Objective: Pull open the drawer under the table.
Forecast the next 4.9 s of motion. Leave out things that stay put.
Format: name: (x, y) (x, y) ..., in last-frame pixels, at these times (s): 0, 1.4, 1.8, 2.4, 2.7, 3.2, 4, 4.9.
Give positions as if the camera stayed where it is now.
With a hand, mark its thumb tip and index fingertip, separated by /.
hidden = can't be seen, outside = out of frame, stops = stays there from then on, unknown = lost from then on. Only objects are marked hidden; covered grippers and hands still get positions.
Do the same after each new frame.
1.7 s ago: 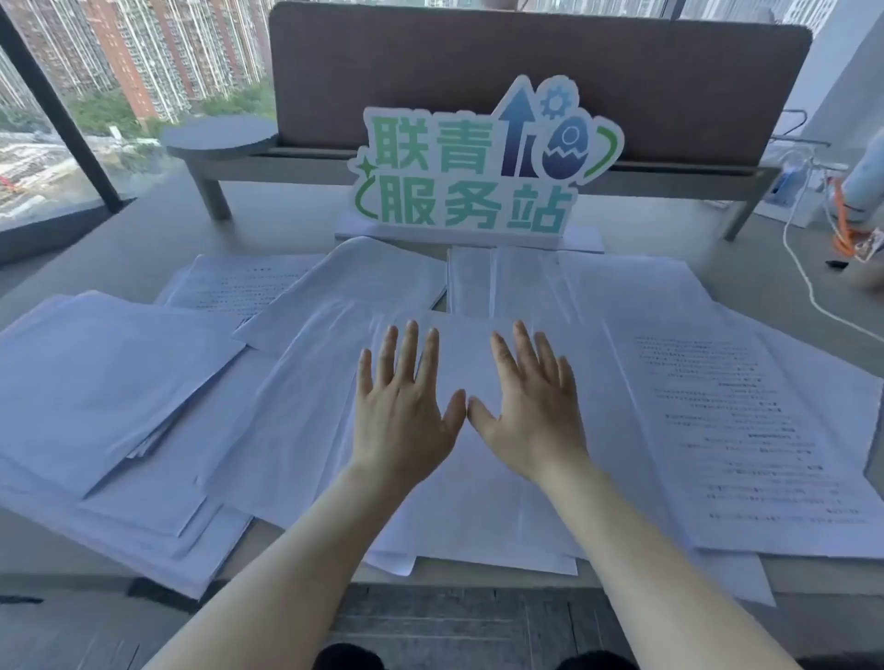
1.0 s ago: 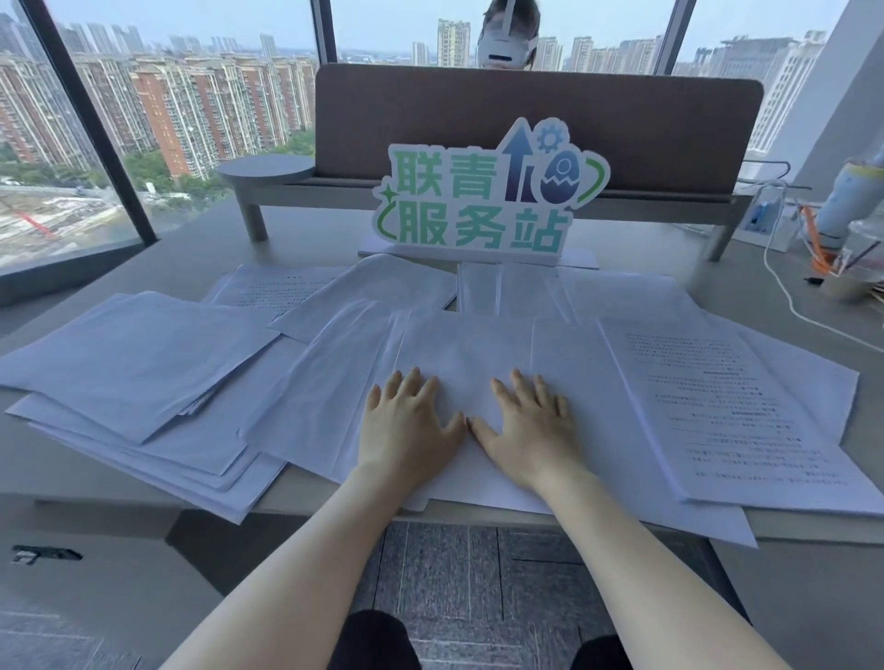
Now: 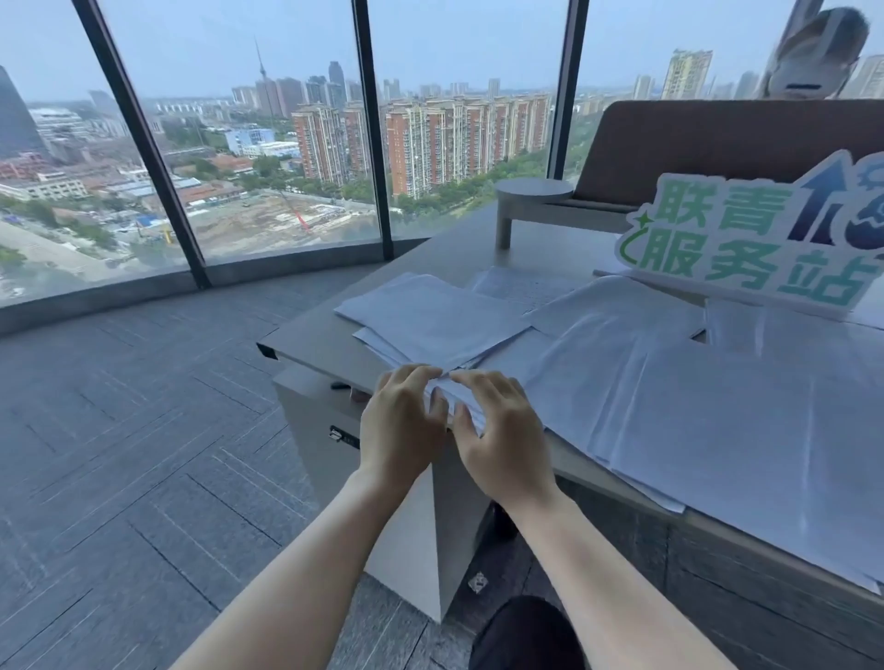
beige cabinet drawer: (338, 439) (359, 457) (358, 456) (357, 455) (345, 465) (322, 486) (273, 545) (242, 575)
left hand: (433, 392)/(439, 369) (336, 441)/(346, 451) (333, 437)/(343, 445) (336, 440)/(341, 446) (319, 455)/(326, 463) (269, 506)/(276, 509) (176, 595)/(188, 599) (113, 656)/(138, 650)
right hand: (458, 404)/(451, 376) (426, 485)/(434, 469) (428, 480)/(433, 472) (423, 472)/(429, 471) (405, 490)/(419, 495) (355, 558)/(374, 562) outside outside

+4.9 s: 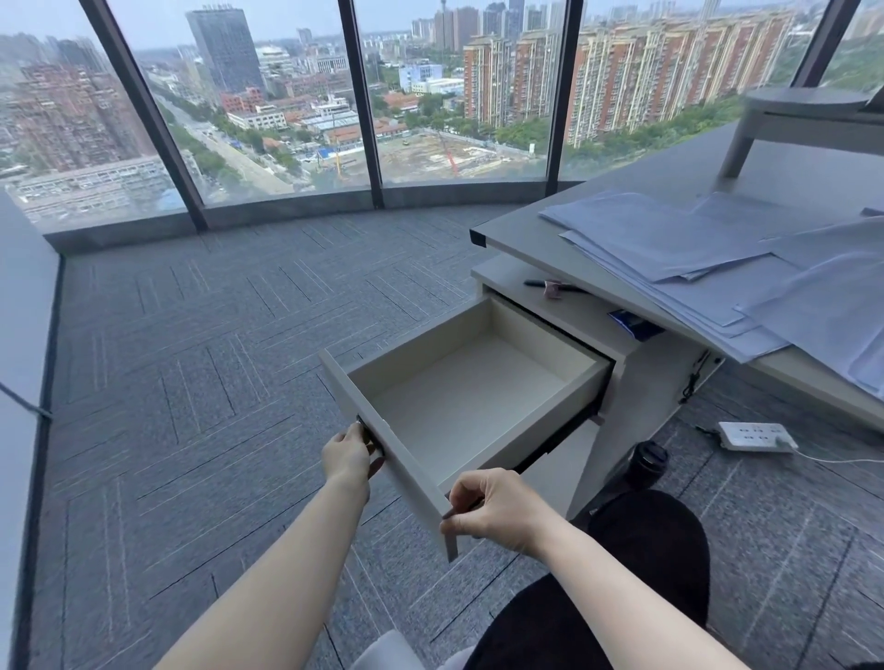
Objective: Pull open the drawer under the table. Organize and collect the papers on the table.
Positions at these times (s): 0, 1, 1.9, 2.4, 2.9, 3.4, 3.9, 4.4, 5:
beige cabinet drawer: (456, 401) (477, 409) (477, 409) (477, 409) hidden hidden hidden hidden hidden
left hand: (360, 429)/(373, 433) (437, 341)/(440, 337) outside outside outside outside outside outside outside
right hand: (441, 532)/(455, 519) (512, 435)/(509, 426) outside outside outside outside outside outside outside

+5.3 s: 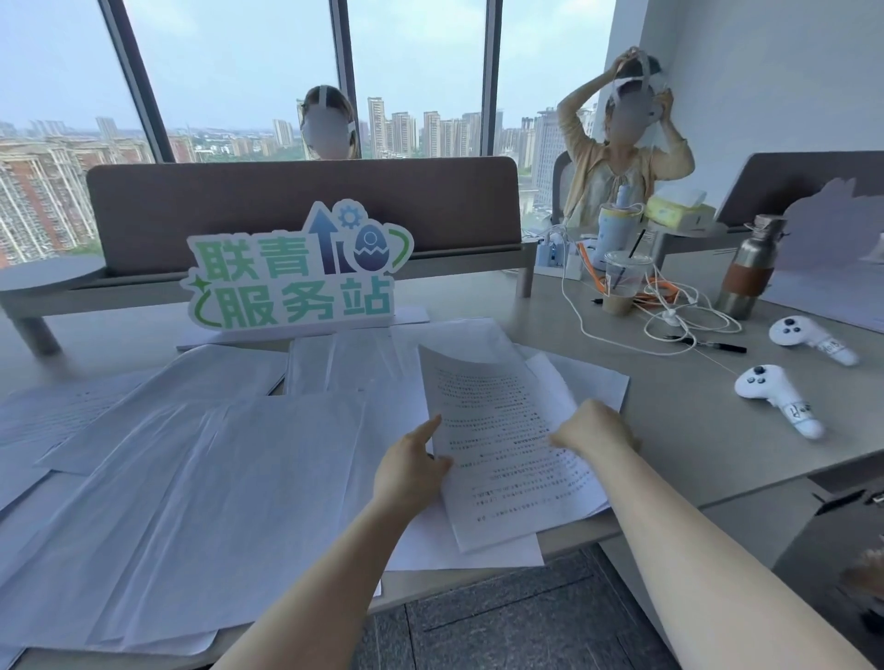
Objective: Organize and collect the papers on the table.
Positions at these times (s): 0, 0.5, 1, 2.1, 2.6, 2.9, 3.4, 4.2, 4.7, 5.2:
stack of printed papers: (507, 442) (458, 388) (385, 402) (332, 427) (337, 405) (341, 407) (342, 410) (327, 417) (293, 417) (262, 369)
bunch of blank white sheets: (431, 532) (431, 532) (431, 532) (460, 416) (463, 391) (465, 390) (463, 383) (448, 340) (388, 209) (333, 305)
left hand: (447, 456)/(437, 410) (411, 416)/(392, 402) (334, 423)/(328, 409) (274, 442)/(269, 423) (285, 414)/(282, 397) (292, 412)/(289, 396) (293, 413)/(290, 397) (270, 432)/(268, 411) (233, 426)/(229, 408) (222, 378)/(226, 361)
right hand: (550, 439)/(578, 430) (509, 387)/(513, 379) (446, 399)/(453, 399) (489, 393)/(506, 391) (497, 375)/(505, 369) (492, 383)/(520, 364) (493, 381)/(513, 372) (503, 330)/(509, 319) (495, 243)/(518, 264) (437, 299)/(436, 294)

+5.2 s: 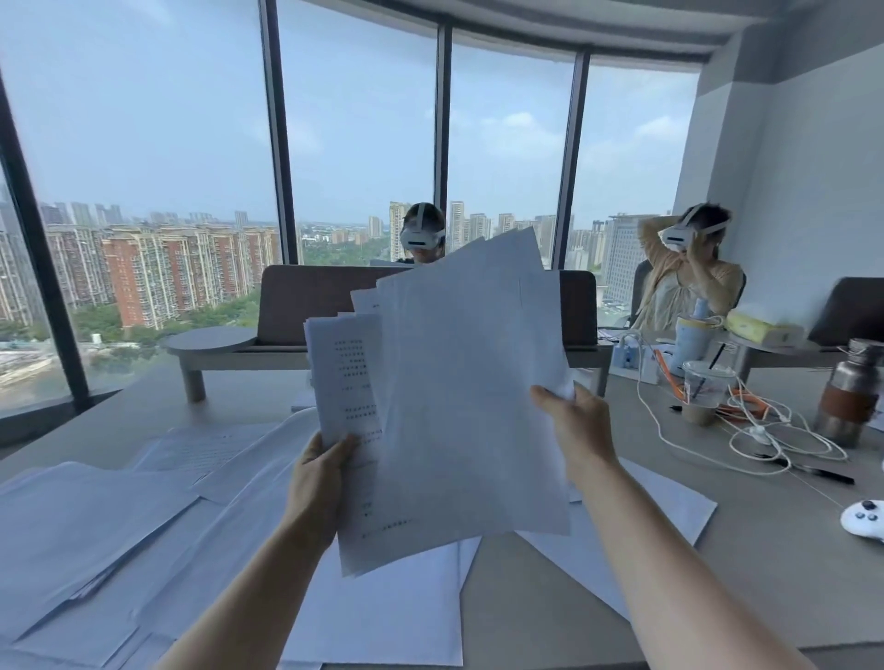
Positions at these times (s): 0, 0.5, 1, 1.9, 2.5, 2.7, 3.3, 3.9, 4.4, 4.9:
stack of printed papers: (380, 435) (433, 423) (439, 442) (390, 476) (405, 475) (430, 478) (478, 493) (491, 484) (485, 486) (460, 471)
loose printed sheets: hidden hidden (567, 463) (513, 456) (555, 463) (586, 494) (605, 519) (602, 514) (593, 514) (587, 472)
left hand: (355, 438)/(360, 425) (397, 440)/(387, 426) (401, 470)/(401, 473) (361, 482)/(357, 487) (386, 484)/(377, 486) (409, 486)/(400, 488) (451, 496)/(440, 499) (464, 486)/(453, 491) (458, 485)/(448, 492) (437, 476)/(429, 479)
right hand: (531, 394)/(532, 390) (516, 425)/(523, 395) (499, 444)/(510, 432) (542, 486)/(592, 481) (606, 496)/(613, 504) (637, 524)/(653, 530) (659, 534)/(697, 548) (600, 524)/(655, 499) (609, 515)/(663, 472) (634, 470)/(656, 418)

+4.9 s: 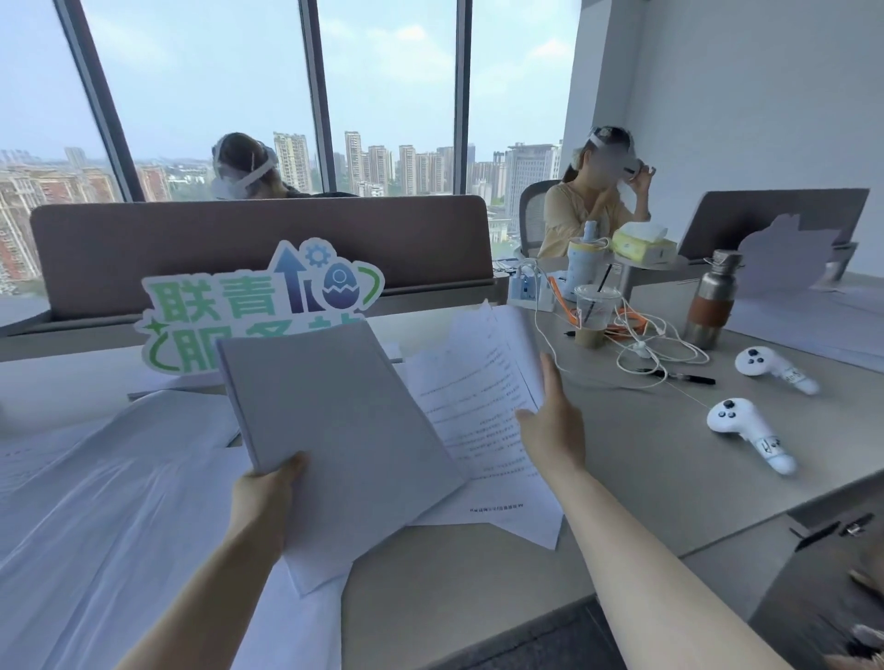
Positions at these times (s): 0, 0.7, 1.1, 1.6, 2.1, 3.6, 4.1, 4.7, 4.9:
stack of printed papers: (338, 445) (286, 416) (365, 410) (377, 449) (370, 409) (402, 418) (495, 481) (519, 486) (511, 487)
loose printed sheets: (481, 421) (434, 347) (393, 395) hidden hidden hidden hidden hidden hidden
left hand: (310, 457)/(302, 461) (260, 441)/(267, 447) (291, 424)/(300, 427) (285, 449)/(309, 459) (324, 446)/(314, 434) (360, 451)/(363, 451) (440, 518)/(443, 503) (467, 504)/(468, 497) (448, 496)/(443, 492)
right hand: (529, 410)/(548, 352) (501, 341)/(523, 262) (465, 376)/(492, 299) (447, 415)/(482, 358) (448, 398)/(474, 367) (474, 443)/(458, 433) (564, 481)/(550, 481) (586, 482)/(598, 477) (565, 470)/(578, 454)

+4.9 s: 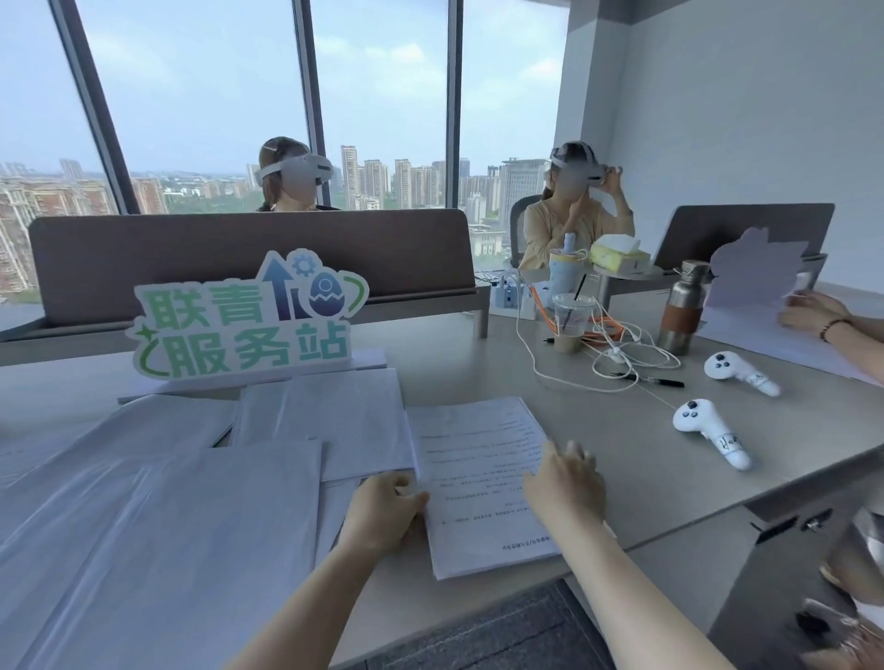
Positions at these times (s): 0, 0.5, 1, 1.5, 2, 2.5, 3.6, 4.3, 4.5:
stack of printed papers: (483, 483) (508, 475) stops
few blank white sheets: (343, 421) (343, 421) (343, 421) (340, 412) (296, 357) (268, 448) (216, 471) (157, 482) (133, 486)
blank white sheet: hidden hidden hidden hidden (232, 409) (232, 409) (303, 432) (272, 412) (270, 391)
left hand: (422, 490)/(417, 487) (299, 483)/(292, 468) (280, 480)/(261, 454) (254, 475)/(242, 464) (216, 443)/(236, 460) (144, 455)/(193, 479) (141, 543)/(131, 513) (77, 567)/(64, 536) (52, 572)/(33, 547)
right hand: (533, 466)/(546, 451) (351, 478)/(360, 457) (345, 472)/(369, 463) (371, 450)/(357, 453) (346, 407)/(339, 409) (321, 498)/(285, 486) (341, 455)/(373, 457) (360, 432)/(367, 439) (372, 408)/(376, 423)

